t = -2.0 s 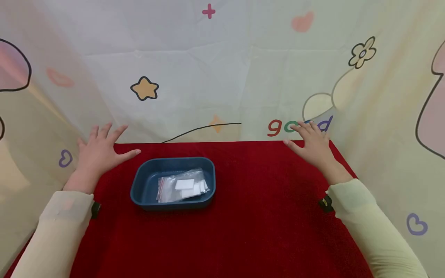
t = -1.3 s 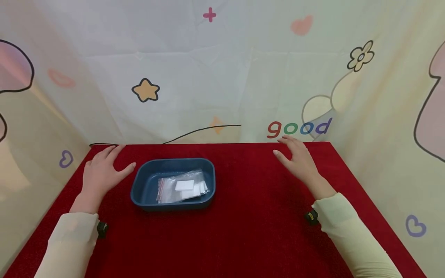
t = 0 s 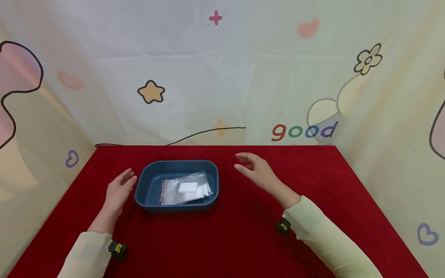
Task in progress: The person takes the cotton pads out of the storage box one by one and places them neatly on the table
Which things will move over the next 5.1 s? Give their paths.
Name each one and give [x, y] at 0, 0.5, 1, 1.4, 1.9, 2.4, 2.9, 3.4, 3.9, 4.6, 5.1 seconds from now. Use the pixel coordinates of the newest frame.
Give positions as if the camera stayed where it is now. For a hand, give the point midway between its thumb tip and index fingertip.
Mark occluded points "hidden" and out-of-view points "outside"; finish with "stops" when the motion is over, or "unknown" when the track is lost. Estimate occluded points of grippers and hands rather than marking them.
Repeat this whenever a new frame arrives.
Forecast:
small clear zip bag with a white cotton pad: [184, 188] [184, 188] [184, 188] [184, 188] [184, 188] [184, 188] [184, 188] [182, 187] [181, 187] [178, 184] [178, 179]
right hand: [238, 160] [225, 156] [213, 156] [204, 158] [197, 158] [193, 162] [192, 166] [194, 175] [194, 179] [191, 175] [192, 170]

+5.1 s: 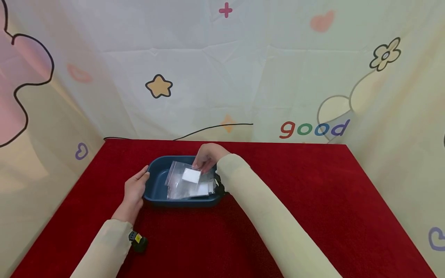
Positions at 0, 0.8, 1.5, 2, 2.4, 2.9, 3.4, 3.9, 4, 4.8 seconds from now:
small clear zip bag with a white cotton pad: [185, 175] [192, 167] [206, 161] [223, 162] [234, 163] [246, 172] [245, 180] [246, 184] stops
right hand: [199, 166] [206, 160] [223, 158] [239, 161] [249, 167] [256, 176] [255, 184] [256, 187] stops

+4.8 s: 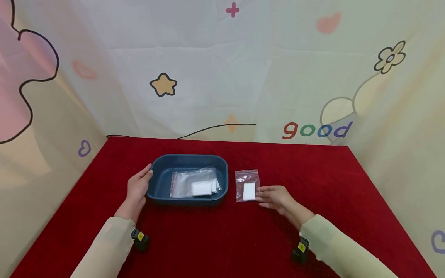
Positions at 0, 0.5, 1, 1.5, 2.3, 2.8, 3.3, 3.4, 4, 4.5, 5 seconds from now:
right hand: [258, 189] [259, 191] [259, 195] [263, 184] [251, 145] [229, 136] [213, 141] [210, 143] [199, 150] [198, 160] [201, 166]

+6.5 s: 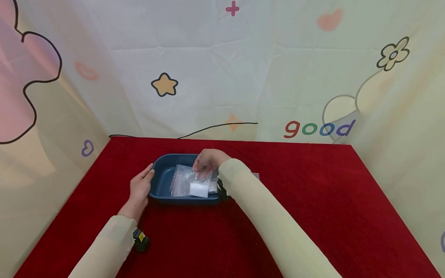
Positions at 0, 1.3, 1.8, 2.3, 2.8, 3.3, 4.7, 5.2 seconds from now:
larger clear zip bag with a white cotton pad: [193, 181] [192, 166] [195, 163] [205, 164] [225, 165] [246, 173] [269, 183] [268, 183]
right hand: [199, 169] [199, 155] [206, 153] [219, 154] [238, 159] [257, 167] [280, 176] [278, 179]

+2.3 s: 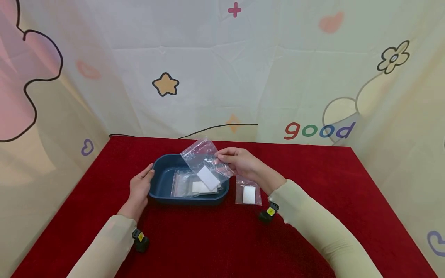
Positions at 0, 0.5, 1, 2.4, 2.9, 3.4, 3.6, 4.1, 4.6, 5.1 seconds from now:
larger clear zip bag with a white cotton pad: [207, 164] [226, 166] [248, 174] [270, 184] [269, 184] [267, 187] stops
right hand: [219, 155] [238, 160] [258, 168] [280, 178] [278, 180] [278, 184] [281, 186] [284, 187] [285, 184] [282, 163]

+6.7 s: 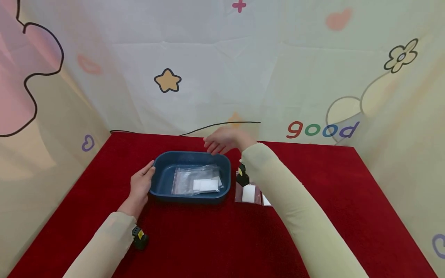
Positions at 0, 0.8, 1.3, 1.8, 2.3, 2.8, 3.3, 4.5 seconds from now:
larger clear zip bag with a white cotton pad: [196, 181] [196, 181] [196, 181] [194, 183] [192, 184] [193, 183] [192, 182] [194, 162]
right hand: [208, 145] [200, 158] [203, 163] [201, 164] [199, 166] [199, 169] [199, 173] [196, 154]

